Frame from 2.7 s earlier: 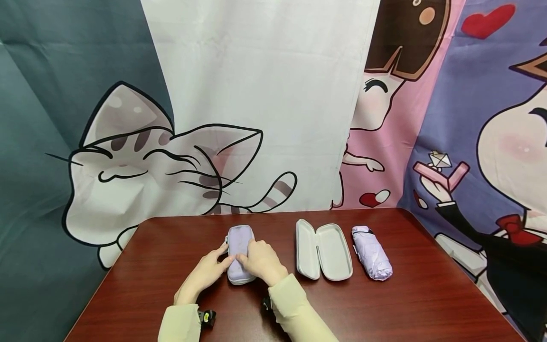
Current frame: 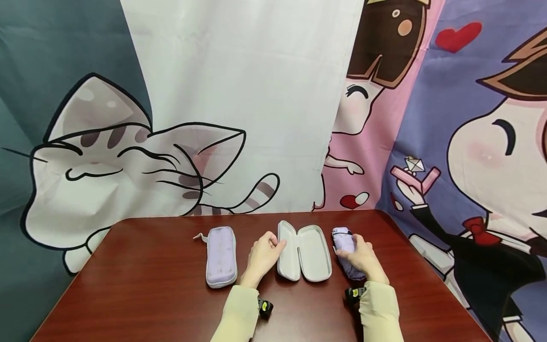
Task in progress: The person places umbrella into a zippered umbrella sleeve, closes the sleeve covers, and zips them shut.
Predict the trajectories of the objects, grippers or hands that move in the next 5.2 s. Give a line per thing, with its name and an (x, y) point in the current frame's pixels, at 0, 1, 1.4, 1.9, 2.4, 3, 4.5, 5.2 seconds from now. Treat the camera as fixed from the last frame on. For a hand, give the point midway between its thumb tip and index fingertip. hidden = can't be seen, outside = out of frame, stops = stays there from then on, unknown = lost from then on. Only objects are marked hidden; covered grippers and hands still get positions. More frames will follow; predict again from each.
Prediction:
folded lavender umbrella: (349, 254) (349, 253) (346, 249) (336, 241) (315, 250) stops
right hand: (347, 245) (348, 246) (345, 242) (335, 234) (313, 244) (312, 244) (331, 249) (327, 248)

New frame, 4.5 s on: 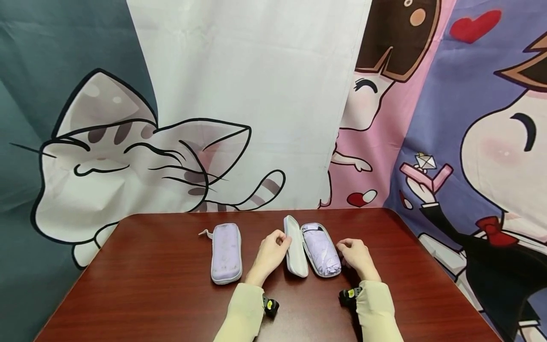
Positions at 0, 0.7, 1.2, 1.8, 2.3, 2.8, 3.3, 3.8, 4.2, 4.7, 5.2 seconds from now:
left hand: (288, 242) (296, 243) (304, 238) (320, 245) unknown
right hand: (338, 248) (333, 246) (333, 248) (333, 247) (331, 249) (332, 251) (333, 249) (319, 243) (320, 247) (321, 247) (324, 253)

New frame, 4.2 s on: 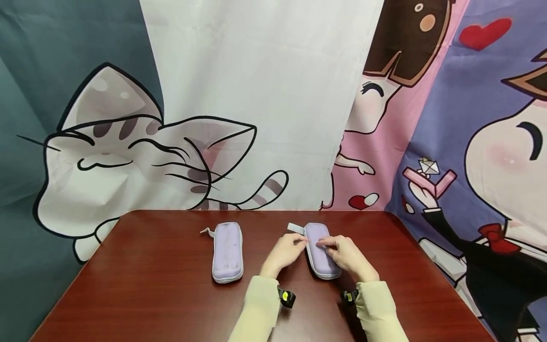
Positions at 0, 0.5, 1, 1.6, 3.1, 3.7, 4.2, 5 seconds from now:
left hand: (308, 244) (306, 247) (301, 247) (303, 251) (290, 259) stops

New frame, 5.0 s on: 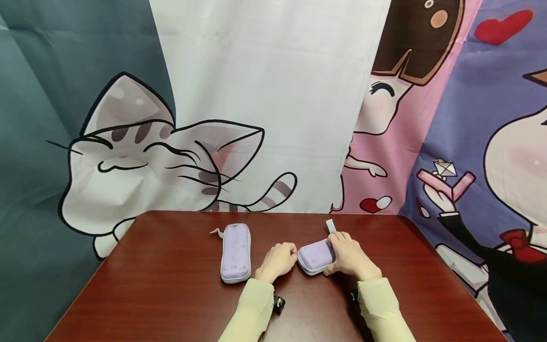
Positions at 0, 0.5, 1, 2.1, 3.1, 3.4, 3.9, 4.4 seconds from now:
right hand: (326, 260) (327, 260) (326, 262) (320, 262) (320, 261) (318, 259) (313, 259) (313, 258)

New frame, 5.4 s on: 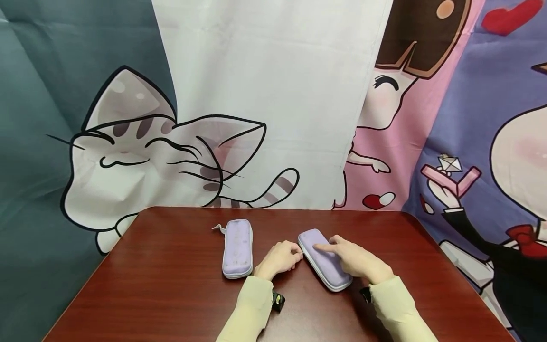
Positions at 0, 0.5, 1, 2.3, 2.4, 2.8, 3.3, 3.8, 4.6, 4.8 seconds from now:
left hand: (301, 259) (302, 260) (301, 260) (300, 259) (299, 258) (298, 256) (295, 255) (291, 255) (286, 257) (286, 257)
right hand: (330, 253) (330, 255) (327, 258) (319, 263) (319, 263) (318, 264) (318, 261) stops

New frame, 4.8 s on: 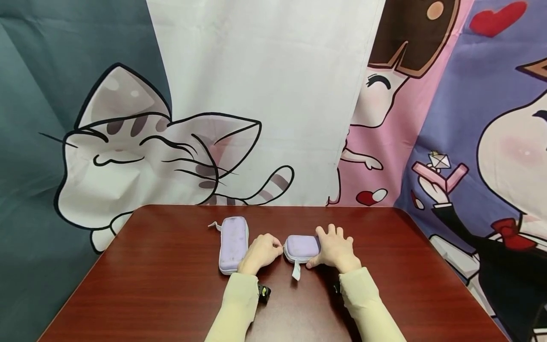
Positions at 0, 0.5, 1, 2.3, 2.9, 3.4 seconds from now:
left hand: (281, 253) (282, 250) (282, 251) (287, 255) (293, 254) (307, 251)
right hand: (312, 253) (316, 250) (315, 250) (313, 248) (319, 241) (321, 243)

